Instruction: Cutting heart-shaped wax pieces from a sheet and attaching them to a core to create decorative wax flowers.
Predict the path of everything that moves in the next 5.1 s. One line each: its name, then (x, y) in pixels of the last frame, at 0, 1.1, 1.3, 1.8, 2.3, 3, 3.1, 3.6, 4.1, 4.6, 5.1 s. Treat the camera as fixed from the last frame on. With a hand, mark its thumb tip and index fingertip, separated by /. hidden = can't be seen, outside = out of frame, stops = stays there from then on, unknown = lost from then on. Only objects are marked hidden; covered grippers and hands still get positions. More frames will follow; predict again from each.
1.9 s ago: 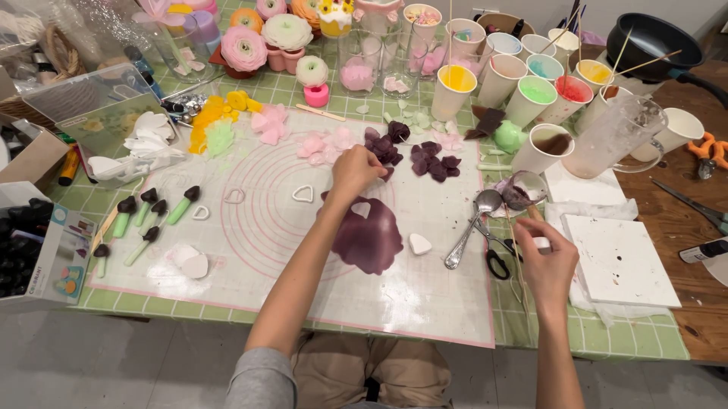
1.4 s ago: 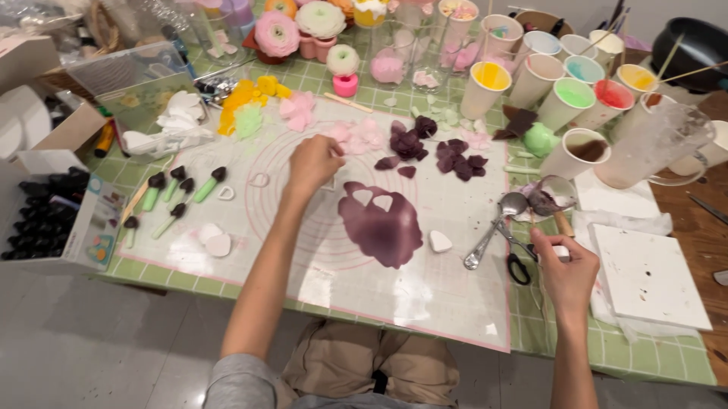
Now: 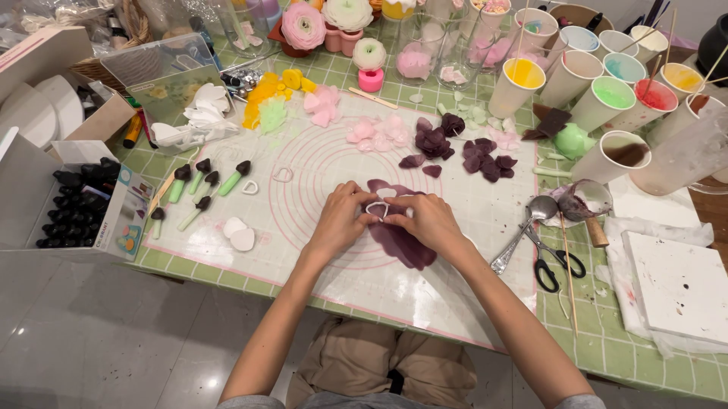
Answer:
white heart-shaped cutter: (377, 210) (378, 210) (379, 211) (379, 211) (379, 207) (382, 210) (383, 212) (354, 195) (327, 197) stops
white petal mold, hollow half: hidden hidden hidden hidden (441, 217) (456, 231) (455, 233) (447, 238) (446, 238) (443, 238) (414, 214)
left hand: (377, 222)/(376, 198) (376, 213)/(370, 202) (375, 215)/(368, 206) (382, 218)/(370, 210) (380, 216)/(370, 191) (387, 220)/(377, 203) (388, 224)/(379, 204) (357, 195)/(360, 191) (367, 209)/(378, 206) (377, 203)/(381, 197) (374, 197)/(375, 197)
right hand: (387, 220)/(387, 201) (382, 219)/(386, 208) (382, 218)/(387, 210) (399, 215)/(393, 195) (415, 220)/(412, 206) (428, 232)/(425, 219) (428, 234)/(424, 220) (419, 240)/(415, 227) (419, 240)/(414, 228) (416, 240)/(411, 228) (397, 216)/(392, 202)

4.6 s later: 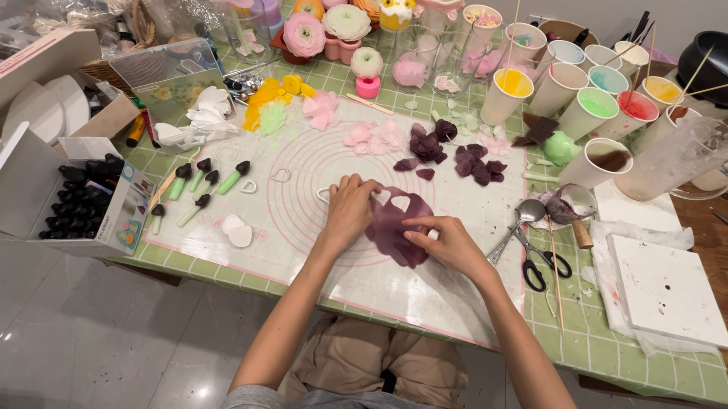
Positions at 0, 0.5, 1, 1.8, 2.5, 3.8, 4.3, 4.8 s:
white heart-shaped cutter: (324, 194) (324, 194) (324, 194) (324, 194) (321, 192) (392, 213) stops
white petal mold, hollow half: (433, 234) (406, 212) (391, 209) (392, 213) (461, 212) hidden hidden hidden
jagged purple wax scrap: hidden hidden (360, 193) (380, 181) (347, 197) stops
left hand: (371, 200)/(374, 195) (367, 195)/(368, 195) (360, 188)/(358, 187) (377, 185)/(371, 186) (315, 192)/(321, 181) (385, 211)/(395, 194) (387, 218)/(389, 208) (386, 213)/(387, 208)
right hand: (408, 235)/(403, 224) (389, 213)/(385, 201) (378, 216)/(379, 204) (376, 221)/(370, 211) (439, 211)/(433, 198) (398, 224)/(399, 206) stops

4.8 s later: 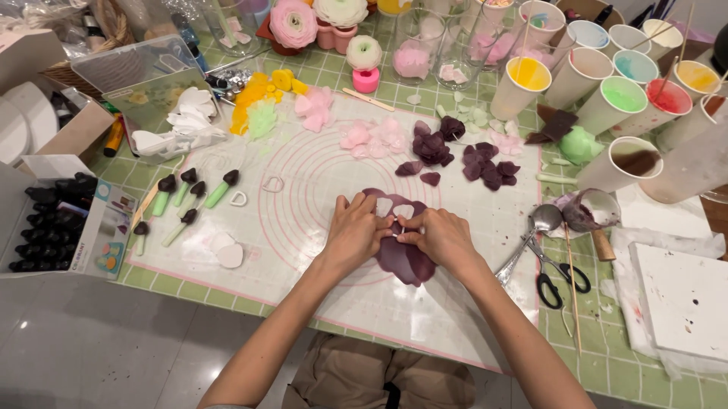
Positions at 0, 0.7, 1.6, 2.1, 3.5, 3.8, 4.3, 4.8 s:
white heart-shaped cutter: (396, 227) (400, 230) (402, 231) (399, 238) (384, 240) (349, 262) (347, 264) (345, 267)
white petal mold, hollow half: hidden hidden (486, 237) (471, 247) (465, 256) (463, 259) (459, 260) (454, 261)
left hand: (388, 231)/(389, 224) (402, 238)/(392, 226) (402, 239)/(390, 229) (398, 241)/(400, 226) (385, 234)/(394, 227) (342, 253)/(351, 240) (422, 244)/(421, 243) (456, 260)/(446, 252)
right hand: (398, 239)/(401, 226) (412, 245)/(399, 225) (458, 237)/(449, 223) (445, 245)/(436, 234) (438, 245)/(430, 245) (437, 248)/(429, 250) (451, 247)/(435, 237) (470, 246)/(448, 232)

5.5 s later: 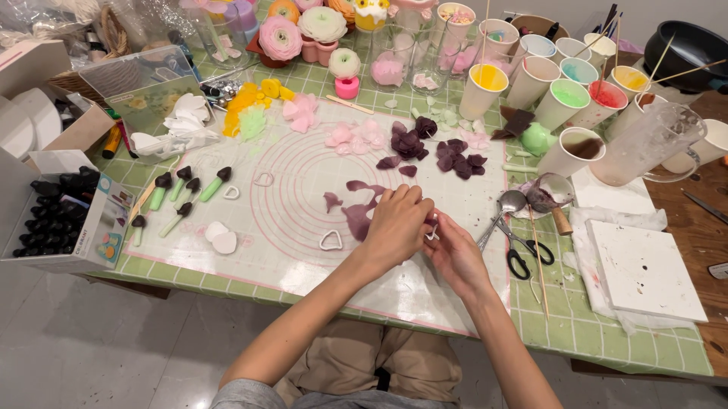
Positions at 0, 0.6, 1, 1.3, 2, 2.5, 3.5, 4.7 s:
white petal mold, hollow half: (432, 232) (478, 228) (492, 227) (480, 233) (473, 223) (456, 228) (456, 228) (475, 237)
white petal mold, pressing half: (437, 235) (437, 235) (451, 225) (476, 217) (468, 214) (457, 222) (451, 226) (445, 237)
left hand: (427, 230)/(426, 218) (446, 220)/(441, 211) (448, 244)/(459, 214) (475, 238)/(476, 196) (475, 232)/(466, 198) (458, 226)/(459, 213) (449, 213)/(444, 209) (466, 230)/(475, 222)
right hand: (443, 217)/(425, 211) (495, 220)/(474, 212) (514, 224)/(491, 218) (492, 223)/(475, 220) (477, 222)/(462, 212) (462, 226)/(453, 216) (468, 224)/(452, 211) (489, 232)/(473, 231)

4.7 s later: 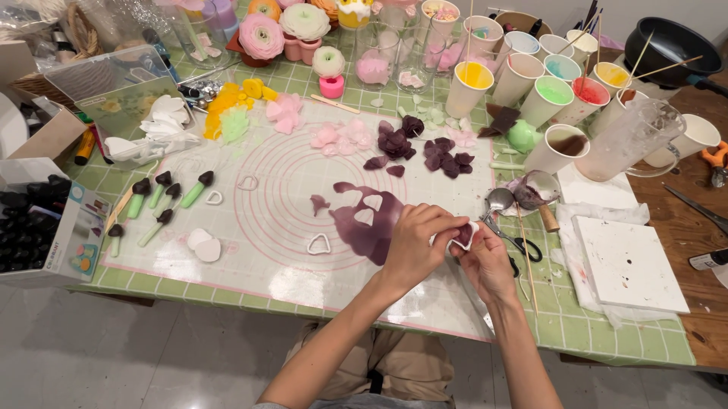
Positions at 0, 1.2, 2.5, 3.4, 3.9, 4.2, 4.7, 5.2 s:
white petal mold, hollow half: (464, 236) (462, 234) (452, 229) (446, 235) (448, 237) (447, 236) stops
purple wax petal: (463, 235) (461, 232) (452, 227) (447, 232) (450, 236) (448, 234) (447, 229) (406, 204)
left hand: (455, 231)/(465, 222) (451, 236)/(452, 228) (429, 219)/(428, 217) (431, 223)/(435, 218) (434, 223)/(432, 214) (432, 226)/(439, 220) (437, 229)/(439, 221) (437, 222)/(434, 219)
right hand: (478, 231)/(463, 231) (475, 239)/(455, 218) (467, 230)/(454, 208) (467, 230)/(448, 224) (473, 231)/(456, 230) (470, 229)/(451, 226) stops

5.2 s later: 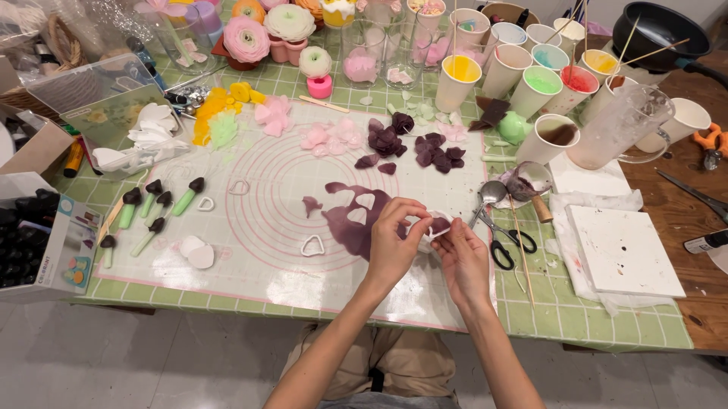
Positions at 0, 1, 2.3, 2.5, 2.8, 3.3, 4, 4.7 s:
white heart-shaped cutter: (312, 247) (311, 243) (377, 216) (376, 215) (376, 214) (374, 212) (374, 209) (382, 215)
white petal mold, hollow half: (439, 227) (466, 226) (411, 220) (409, 219) (406, 216) hidden hidden hidden
purple wax petal: (399, 202) (335, 164) stops
left hand: (429, 219)/(426, 217) (318, 247)/(315, 223) (371, 222)/(388, 184) (369, 220)/(388, 184) (369, 220)/(385, 189) (358, 217)/(369, 211) (360, 214)/(367, 211) (379, 225)/(378, 209)
right hand: (460, 221)/(444, 223) (478, 210)/(461, 213) (390, 229)/(389, 208) (386, 228)/(386, 207) (383, 227)/(383, 206) (380, 225)/(385, 211) (380, 225)/(382, 209) (411, 228)/(402, 202)

